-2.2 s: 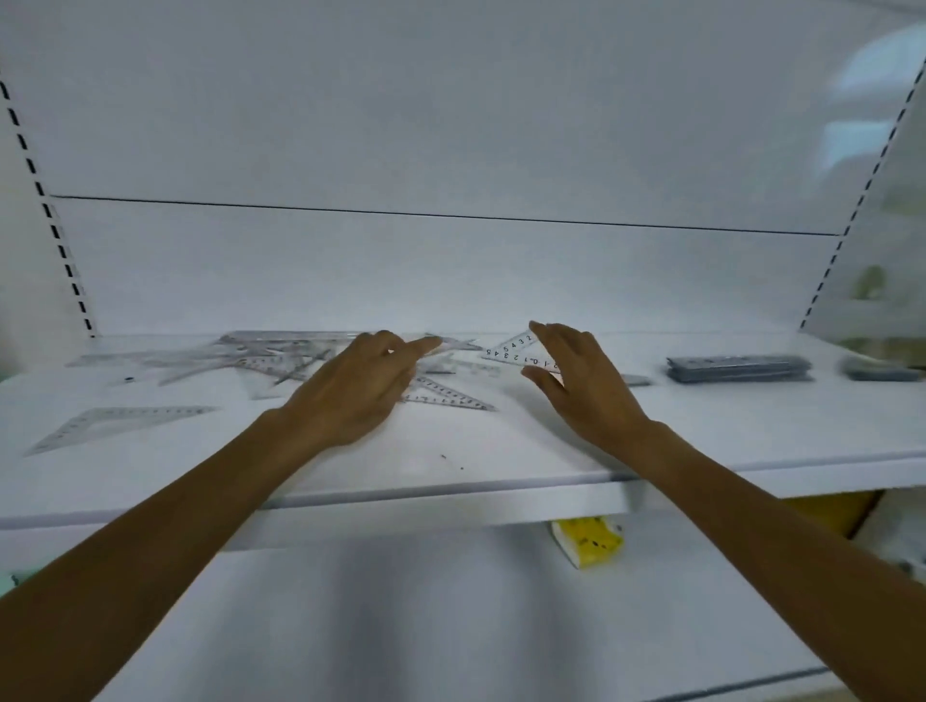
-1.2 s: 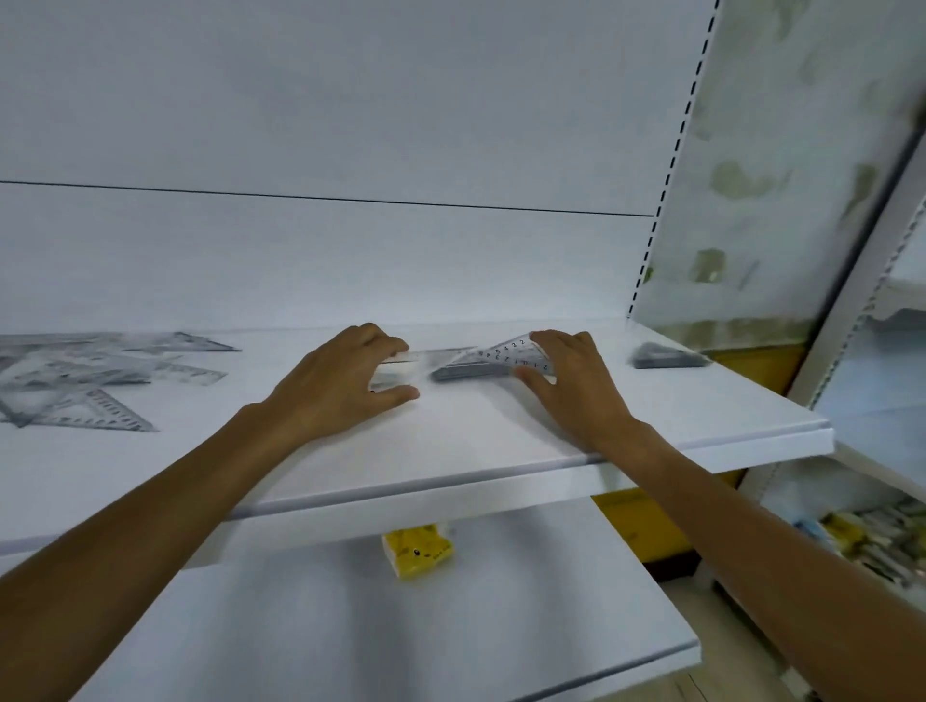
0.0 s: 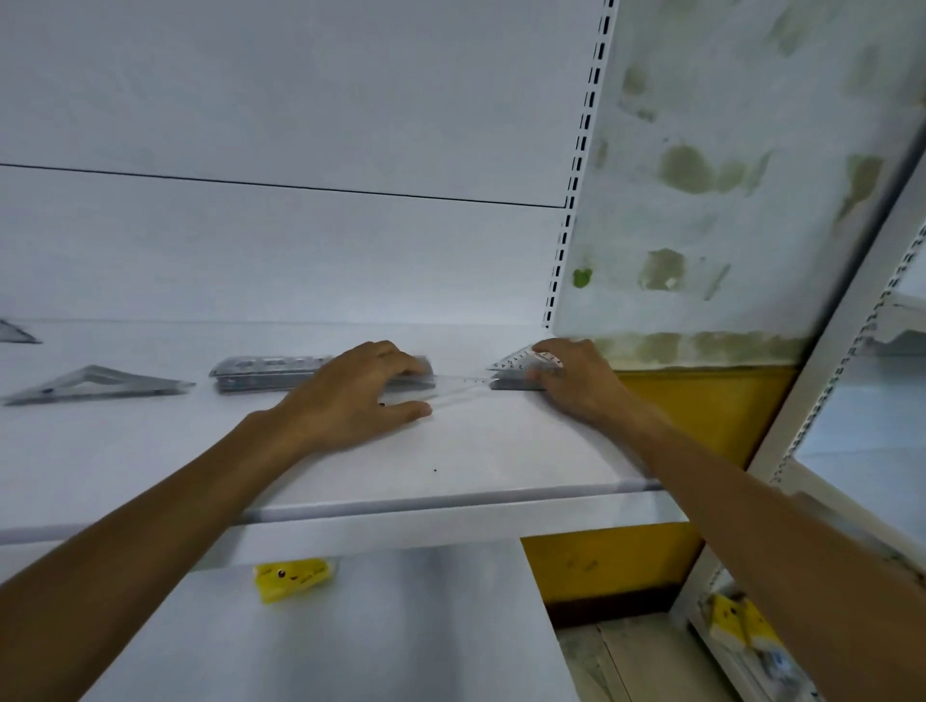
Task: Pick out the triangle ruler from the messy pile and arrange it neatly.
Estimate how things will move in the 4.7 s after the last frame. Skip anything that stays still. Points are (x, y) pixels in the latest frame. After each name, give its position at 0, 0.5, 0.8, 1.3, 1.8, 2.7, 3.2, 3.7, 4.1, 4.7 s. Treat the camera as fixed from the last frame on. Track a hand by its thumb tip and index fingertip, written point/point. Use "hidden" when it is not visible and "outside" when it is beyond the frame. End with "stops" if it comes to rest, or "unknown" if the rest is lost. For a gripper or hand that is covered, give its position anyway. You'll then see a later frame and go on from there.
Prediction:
small triangle ruler with bold black numbers: (527, 360) (551, 371) (551, 371) (551, 371) (551, 371) (551, 371) hidden hidden hidden hidden
long clear triangle ruler: (431, 389) (341, 389) (130, 386) (42, 363) (108, 373) (126, 382) stops
left hand: (430, 404)/(428, 368) (347, 408)/(345, 380) (127, 410)/(127, 377) (32, 383)/(48, 349) (97, 392)/(121, 351) (79, 350)/(109, 341) outside outside outside outside
right hand: (529, 370)/(527, 353) (469, 364)/(465, 326) (261, 395)/(256, 367) (50, 454)/(102, 450) (40, 456)/(96, 445) (40, 435)/(59, 419) outside outside outside outside

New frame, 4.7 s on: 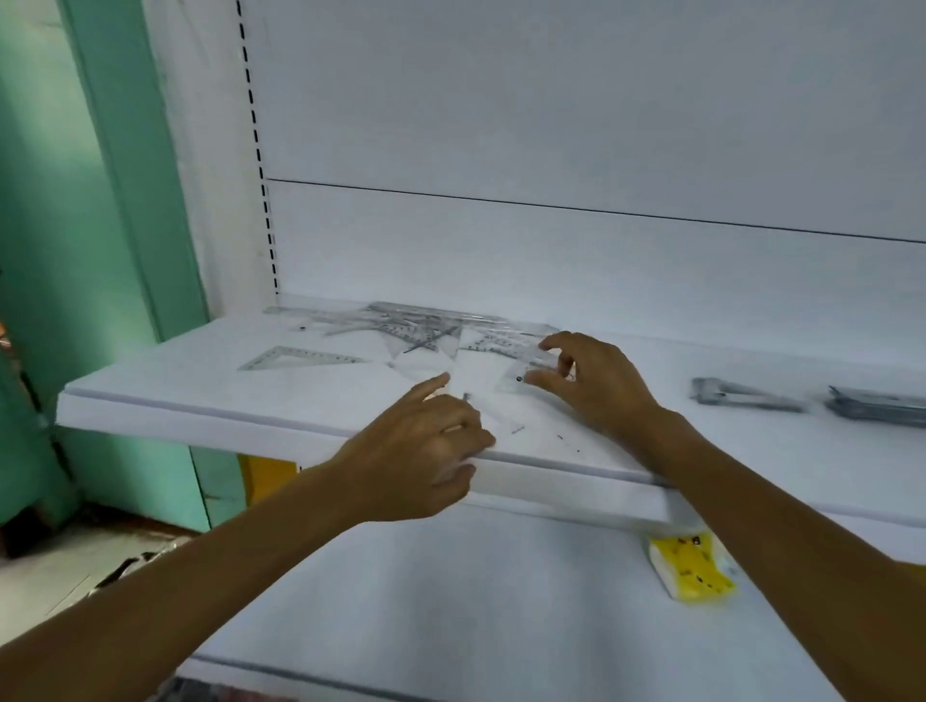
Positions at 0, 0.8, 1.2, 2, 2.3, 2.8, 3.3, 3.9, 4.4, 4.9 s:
small clear triangle ruler with fine scale: (466, 410) (508, 393) (596, 357) (650, 393) (665, 399) (860, 401) outside outside outside outside
long clear triangle ruler with a dark dot: (532, 368) (591, 382) (710, 368) (743, 387) (756, 397) stops
left hand: (466, 470)/(483, 443) (504, 394)/(504, 395) (600, 355)/(591, 355) (667, 411)/(651, 357) (684, 419)/(658, 358) (905, 433)/(859, 369) outside outside outside outside
right hand: (524, 370)/(538, 347) (577, 398)/(592, 349) (706, 383)/(719, 338) (735, 397)/(731, 372) (732, 398)/(724, 364) outside outside outside outside outside

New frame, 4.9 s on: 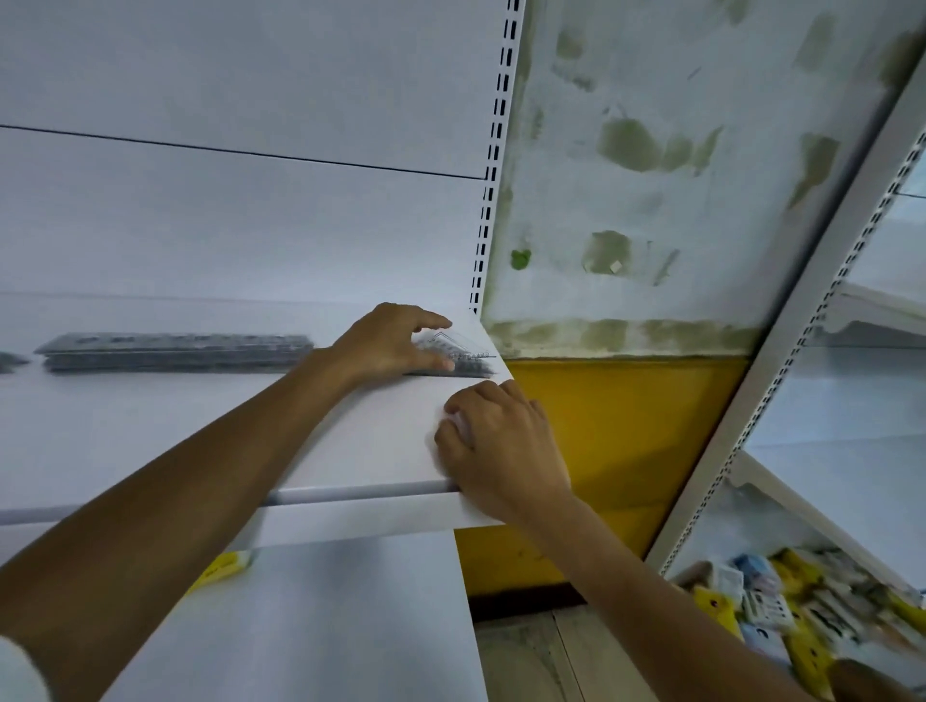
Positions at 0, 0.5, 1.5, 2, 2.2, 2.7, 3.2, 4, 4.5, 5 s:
left hand: (454, 367)/(450, 324) (448, 351)/(439, 321) outside outside outside outside outside outside outside outside
right hand: (445, 414)/(449, 413) (442, 411)/(449, 415) outside outside outside outside outside outside outside outside

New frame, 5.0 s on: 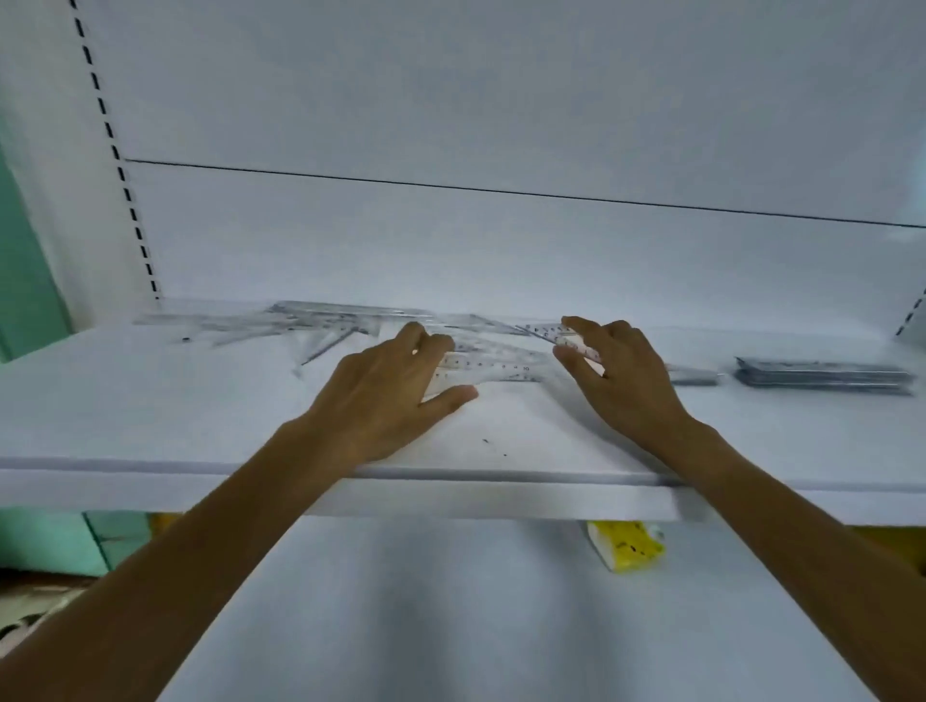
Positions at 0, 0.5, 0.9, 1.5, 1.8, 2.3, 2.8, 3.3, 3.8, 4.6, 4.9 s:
long clear triangle ruler with numbered scale: (466, 368) (676, 355) (692, 369) (672, 369) stops
small triangle ruler with bold black numbers: (557, 336) (801, 339) (867, 345) outside outside outside outside outside outside stops
left hand: (476, 382)/(458, 337) (686, 379)/(655, 330) (695, 376)/(662, 344) (871, 387)/(850, 366) outside outside outside outside outside (521, 457)/(510, 437) (388, 459)/(388, 446)
right hand: (560, 345)/(564, 312) (780, 356)/(810, 312) (843, 363)/(869, 318) (918, 378)/outside outside outside outside outside outside (572, 357)/(544, 312) (472, 355)/(451, 319)

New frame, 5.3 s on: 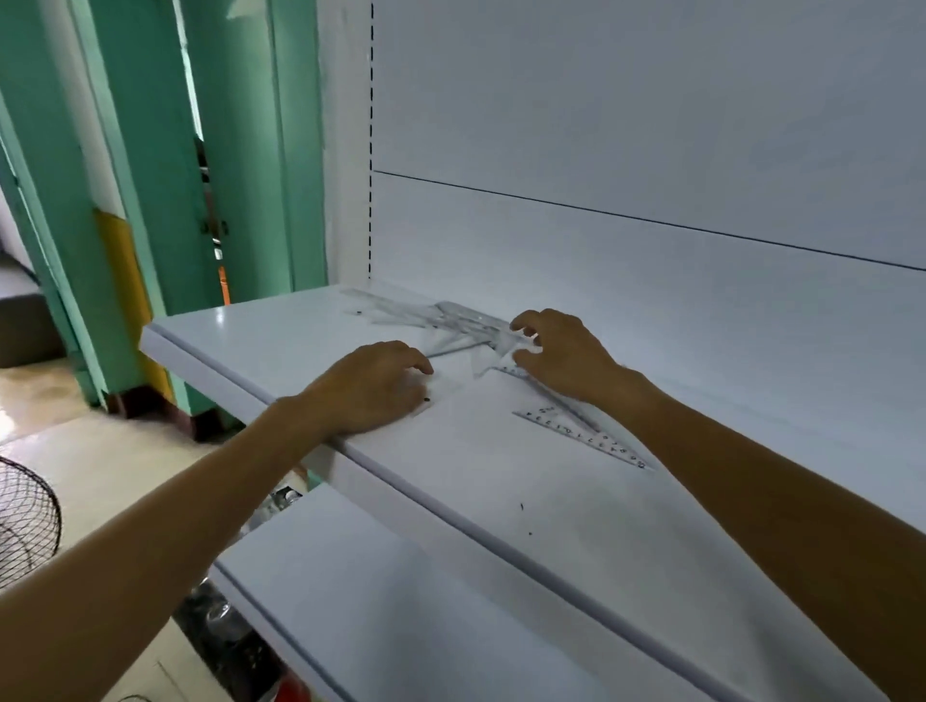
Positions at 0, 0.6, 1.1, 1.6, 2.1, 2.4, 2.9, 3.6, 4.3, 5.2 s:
small clear triangle ruler with a dark dot: (431, 389) (347, 378) (323, 414) (334, 392) (561, 446) (715, 503) (869, 595) (925, 585) outside outside
long clear triangle ruler with a dark edge line: (463, 352) (417, 341) (412, 357) (411, 366) (713, 466) (898, 494) (892, 525) (891, 543) stops
left hand: (426, 385)/(433, 367) (356, 381)/(362, 359) (302, 456)/(355, 391) (328, 393)/(380, 373) (541, 464)/(579, 393) (701, 534)/(716, 440) (862, 634)/(839, 515) (912, 625)/(892, 510) unknown
right hand: (514, 350)/(511, 325) (426, 355)/(431, 361) (448, 390)/(436, 363) (442, 384)/(441, 360) (706, 493)/(752, 452) (912, 536)/outside (921, 556)/outside outside unknown

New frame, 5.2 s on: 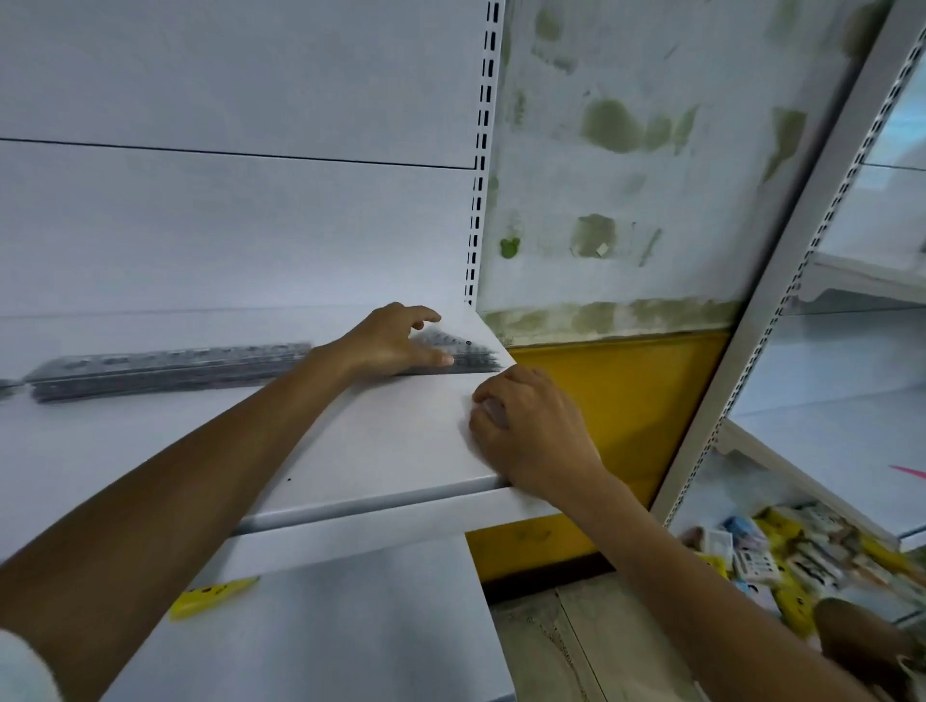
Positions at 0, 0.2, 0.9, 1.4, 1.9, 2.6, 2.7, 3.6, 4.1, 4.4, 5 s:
left hand: (452, 359)/(440, 317) (451, 356)/(439, 316) (184, 358)/(194, 332) outside outside outside outside outside outside outside outside
right hand: (476, 395)/(476, 397) (477, 397)/(475, 398) (275, 331)/(273, 291) outside outside outside outside outside outside outside outside/(53, 351)

